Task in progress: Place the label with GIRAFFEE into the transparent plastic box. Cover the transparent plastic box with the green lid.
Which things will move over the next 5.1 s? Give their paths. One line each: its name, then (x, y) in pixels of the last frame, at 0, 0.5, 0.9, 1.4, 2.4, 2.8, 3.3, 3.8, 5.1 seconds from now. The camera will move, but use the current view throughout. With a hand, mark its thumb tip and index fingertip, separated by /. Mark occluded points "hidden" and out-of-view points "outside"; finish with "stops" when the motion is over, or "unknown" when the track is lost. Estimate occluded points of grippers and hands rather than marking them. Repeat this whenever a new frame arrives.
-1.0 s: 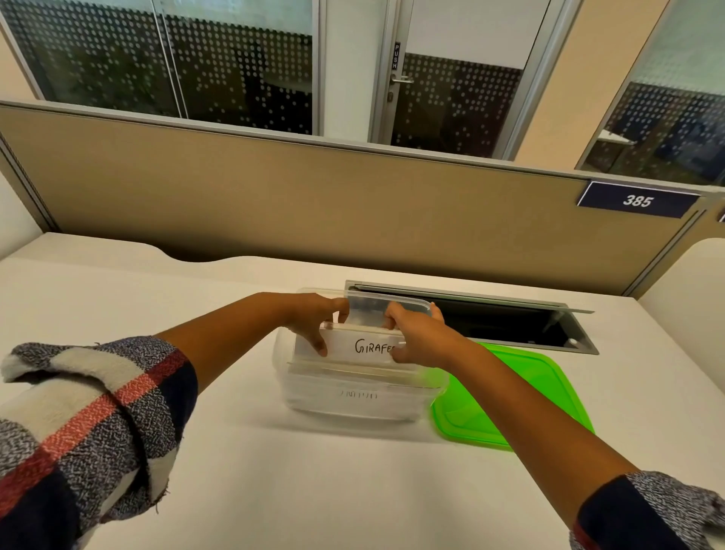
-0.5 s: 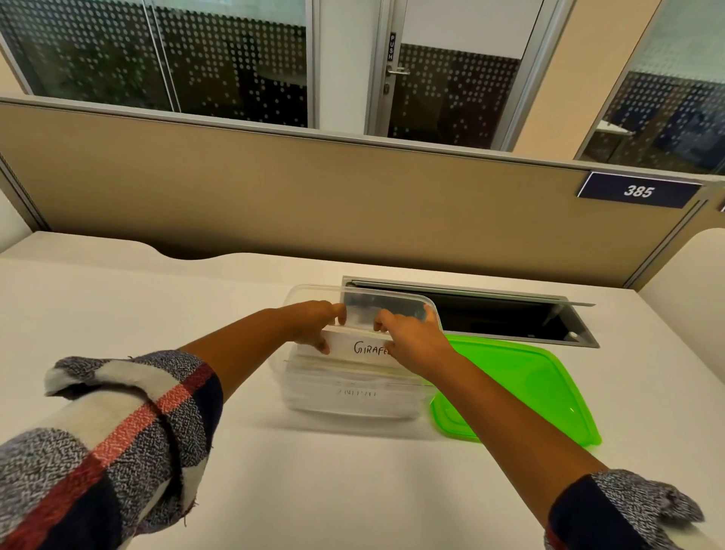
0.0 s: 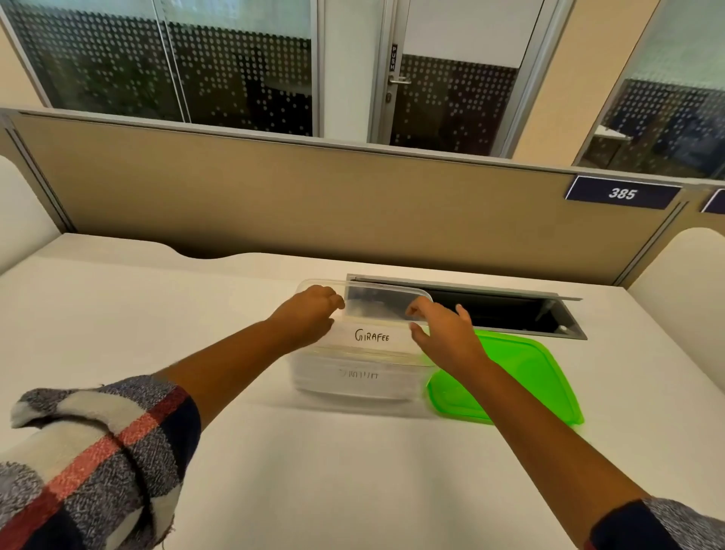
green plastic lid: (502, 375) (502, 375) (507, 407) (499, 494) (356, 419) (364, 358) (362, 347) (363, 330) (365, 327)
left hand: (332, 318)/(343, 300) (333, 477)/(336, 454) (306, 518)/(315, 490) (320, 532)/(303, 454) (258, 406)/(251, 402) (277, 306)/(278, 308) (294, 293)/(284, 305) (302, 284)/(292, 285) (321, 270)/(313, 274)
right hand: (412, 324)/(408, 312) (465, 432)/(456, 400) (481, 508)/(462, 476) outside (451, 415)/(463, 385) (442, 300)/(453, 297) (425, 297)/(436, 300) (428, 288)/(431, 297) (421, 274)/(429, 280)

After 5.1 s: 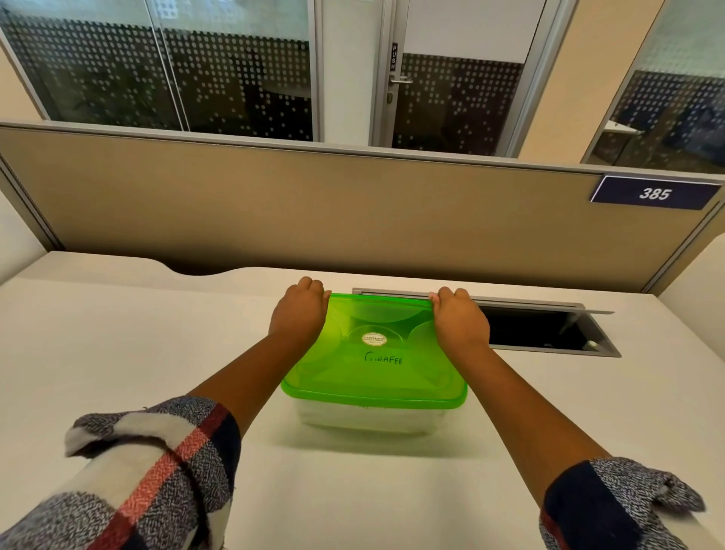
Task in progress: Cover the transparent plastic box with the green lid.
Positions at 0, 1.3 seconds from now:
left hand: (324, 289)/(315, 292) (325, 271)/(309, 295)

